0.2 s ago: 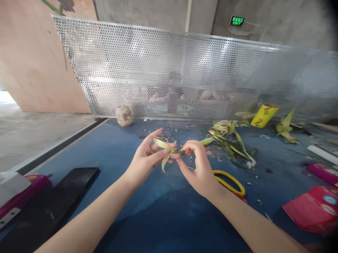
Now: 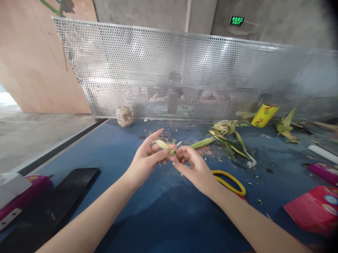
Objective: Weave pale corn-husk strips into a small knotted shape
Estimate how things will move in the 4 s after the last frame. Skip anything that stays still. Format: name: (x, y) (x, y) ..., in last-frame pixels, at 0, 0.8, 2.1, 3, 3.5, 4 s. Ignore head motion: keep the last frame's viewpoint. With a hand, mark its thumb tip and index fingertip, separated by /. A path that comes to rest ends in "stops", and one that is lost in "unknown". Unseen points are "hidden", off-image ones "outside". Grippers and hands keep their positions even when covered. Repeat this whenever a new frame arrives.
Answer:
pale green knotted corn-husk strips: (171, 150) (174, 156) (179, 153) (176, 155) stops
left hand: (171, 151)/(164, 130) (175, 155)/(163, 131) (178, 159)/(160, 131) (180, 164)/(166, 132) (180, 168)/(165, 139) unknown
right hand: (174, 162)/(176, 155) (175, 158)/(173, 153) (177, 157)/(180, 156) (180, 150)/(177, 155) (176, 161)/(178, 159) (178, 154)/(177, 156)

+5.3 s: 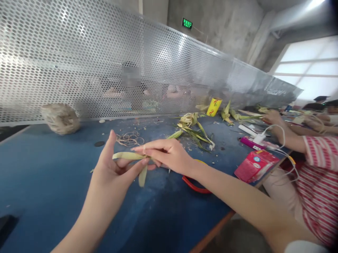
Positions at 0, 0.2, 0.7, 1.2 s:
pale green knotted corn-husk strips: (140, 159) (138, 157) (139, 156) (134, 156)
left hand: (149, 161)/(113, 132) (147, 160)/(116, 132) (145, 160)/(129, 142) (143, 157)/(128, 143)
right hand: (145, 155)/(133, 151) (148, 145)/(135, 138) (145, 183)/(135, 178) (138, 194)/(133, 177)

